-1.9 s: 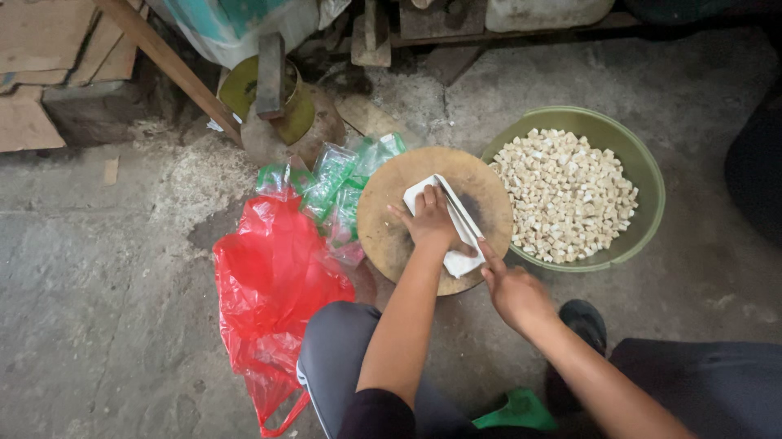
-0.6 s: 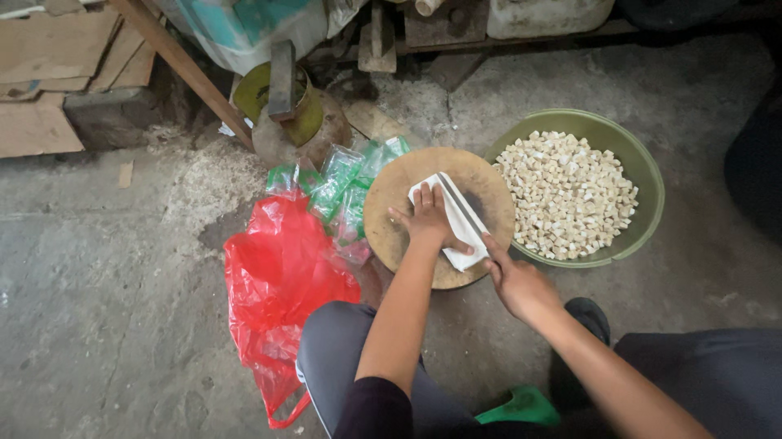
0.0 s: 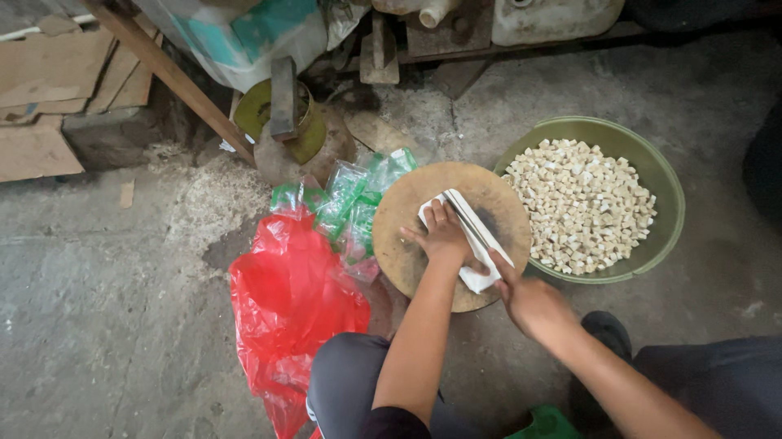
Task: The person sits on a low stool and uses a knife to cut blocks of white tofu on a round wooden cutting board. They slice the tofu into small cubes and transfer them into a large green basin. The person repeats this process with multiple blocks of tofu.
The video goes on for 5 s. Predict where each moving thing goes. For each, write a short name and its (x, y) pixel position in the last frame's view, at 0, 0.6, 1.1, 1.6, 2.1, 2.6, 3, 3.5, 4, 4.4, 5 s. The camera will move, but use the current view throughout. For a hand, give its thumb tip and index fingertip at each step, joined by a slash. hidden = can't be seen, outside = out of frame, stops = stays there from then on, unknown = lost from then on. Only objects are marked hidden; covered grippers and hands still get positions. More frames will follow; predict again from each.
long knife with wooden handle: (478, 241) (571, 351) (488, 244) (478, 247) (562, 349) (485, 248) (474, 250) (545, 332) (486, 256) (469, 244) (513, 302)
right hand: (500, 285)/(497, 253) (605, 403)/(592, 353) (507, 289)/(505, 256) (493, 277)/(486, 245) (593, 402)/(580, 354) (500, 293)/(496, 257) (488, 279)/(484, 248) (588, 393)/(574, 344) (510, 303)/(508, 267) (490, 287)/(485, 253) (544, 347)/(533, 305)

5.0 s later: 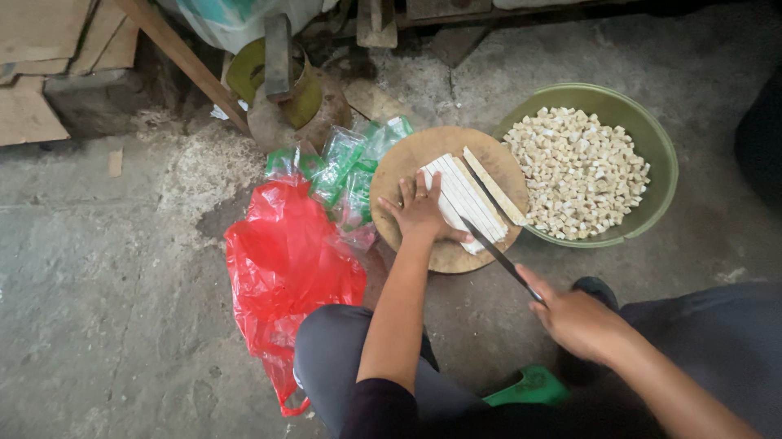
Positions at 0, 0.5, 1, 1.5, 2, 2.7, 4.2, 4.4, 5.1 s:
long knife with wooden handle: (505, 262) (584, 256) (544, 231) (532, 222) (526, 228) (528, 209) (539, 200) (517, 222) (546, 244)
white tofu block: (463, 204) (463, 201) (457, 206) (461, 200) (465, 202) (467, 206) (446, 200) (448, 201) (435, 202)
left hand: (470, 245)/(435, 171) (469, 244)/(431, 170) (438, 188)/(412, 195) (431, 180)/(422, 189) (455, 186)/(425, 163) (449, 178)/(465, 165) (475, 188)/(404, 163) (456, 184)/(404, 154) (465, 205)/(436, 142)
right hand: (534, 305)/(525, 265) (606, 308)/(607, 263) (573, 240)/(557, 230) (560, 236)/(544, 225) (554, 241)/(539, 230) (549, 239)/(546, 222) (539, 240)/(540, 223) (525, 261)/(527, 237) (555, 289)/(559, 261)

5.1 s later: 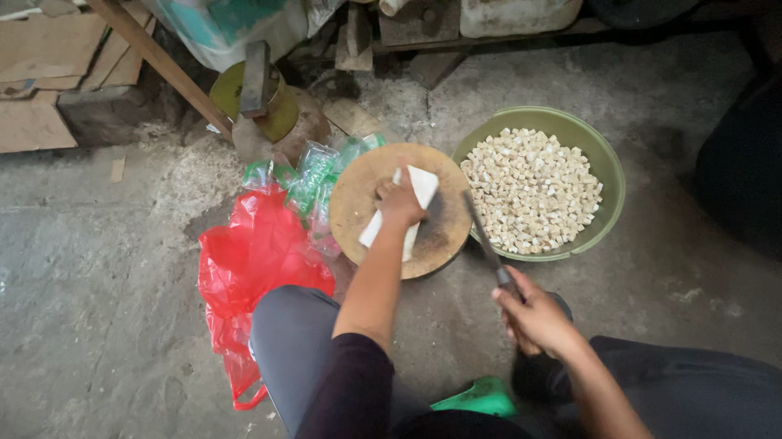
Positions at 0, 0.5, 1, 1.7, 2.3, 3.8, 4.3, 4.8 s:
long knife with wooden handle: (490, 252) (461, 219) (452, 209) (432, 199) (430, 193) (424, 200) (424, 204) (472, 178)
left hand: (428, 217)/(400, 159) (418, 244)/(407, 171) (419, 241)/(397, 186) (427, 225)/(428, 200) (427, 225)/(424, 199) (422, 229)/(419, 204) (423, 227)/(419, 203) (419, 233)/(416, 204)
right hand: (495, 294)/(505, 269) (470, 247)/(479, 235) (465, 244)/(474, 223) (452, 244)/(449, 217) (448, 238)/(446, 214) (441, 239)/(439, 214) (439, 245)/(439, 218) (475, 214)/(480, 194)

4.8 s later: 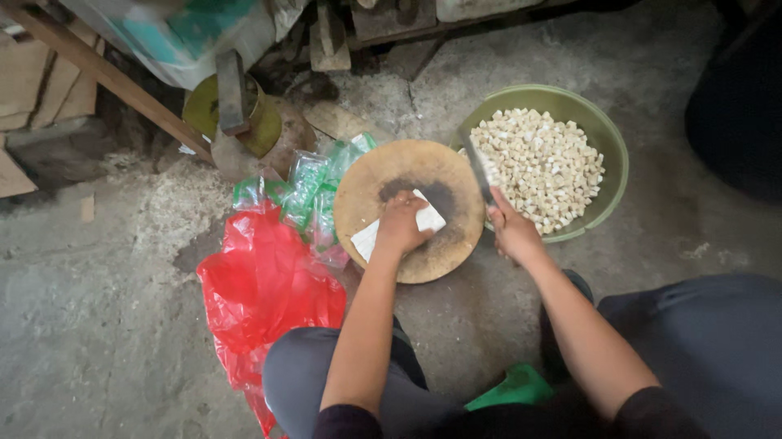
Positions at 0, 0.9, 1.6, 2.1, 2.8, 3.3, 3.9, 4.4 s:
long knife with wooden handle: (480, 174) (427, 202) (431, 213) (437, 214) (555, 177) (447, 210) (437, 204) (437, 205)
white tofu block: (398, 227) (400, 233) (398, 235) (398, 233) (397, 229) (417, 222) stops
left hand: (431, 237)/(425, 207) (434, 231)/(425, 206) (431, 239)/(420, 212) (430, 236)/(420, 208) (424, 251)/(406, 179) (436, 235)/(419, 193) (436, 237)/(428, 203) (435, 238)/(425, 206)
right hand: (489, 211)/(490, 190) (452, 246)/(448, 218) (457, 258)/(453, 231) (456, 248)/(455, 226) (555, 214)/(563, 192) (477, 257)/(471, 228) (467, 250)/(461, 222) (461, 246)/(454, 220)

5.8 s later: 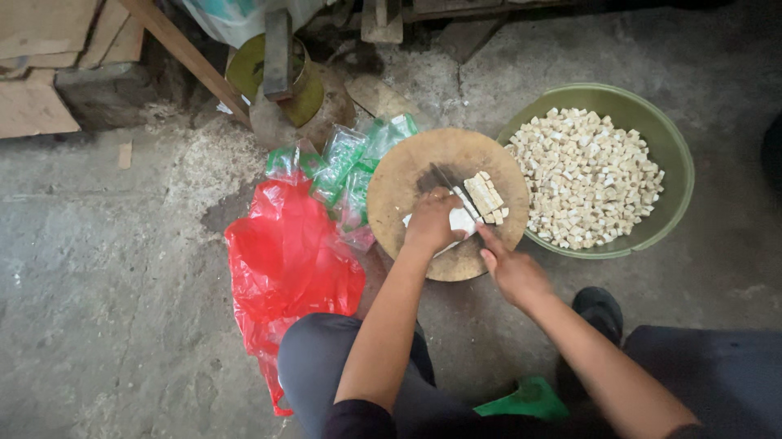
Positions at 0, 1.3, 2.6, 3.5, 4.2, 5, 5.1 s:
long knife with wooden handle: (463, 205) (469, 215) (459, 216) (525, 203) (486, 223) (473, 214) (470, 212)
white tofu block: (444, 224) (447, 230) (447, 232) (451, 221) (466, 222) (461, 224) (460, 223)
left hand: (463, 237)/(461, 206) (456, 237)/(453, 208) (460, 239)/(453, 214) (457, 254)/(446, 173) (471, 249)/(443, 179) (466, 244)/(461, 207) (466, 244)/(460, 208)
right hand: (485, 254)/(484, 224) (489, 266)/(487, 234) (478, 262)/(476, 231) (533, 244)/(543, 209) (510, 270)/(508, 241) (502, 266)/(497, 234) (495, 265)/(491, 233)

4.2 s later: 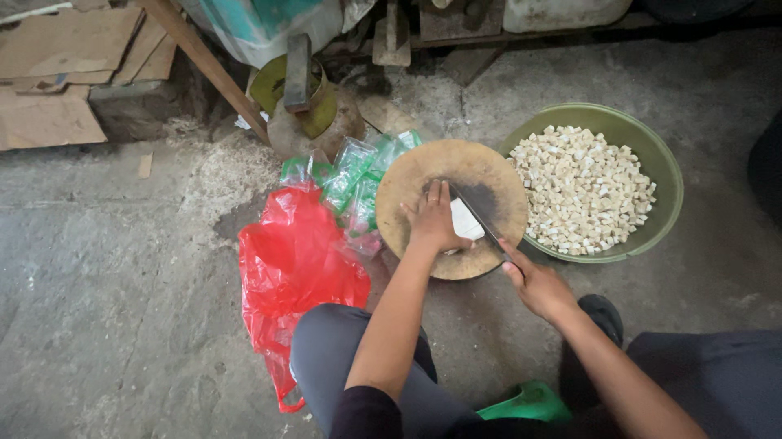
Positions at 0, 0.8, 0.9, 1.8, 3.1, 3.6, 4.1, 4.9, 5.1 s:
long knife with wooden handle: (481, 223) (469, 214) (467, 213) (477, 211) (468, 212) (465, 215) (459, 207) (458, 216) (462, 219)
left hand: (467, 247)/(442, 182) (463, 243)/(458, 209) (463, 243)/(458, 209) (460, 245)/(455, 215) stops
right hand: (504, 266)/(502, 240) (497, 262)/(492, 233) (490, 262)/(486, 233) (498, 253)/(495, 225) (484, 251)/(483, 224) (486, 263)/(485, 233) (474, 247)/(474, 218) (482, 268)/(480, 239) (476, 259)/(475, 230)

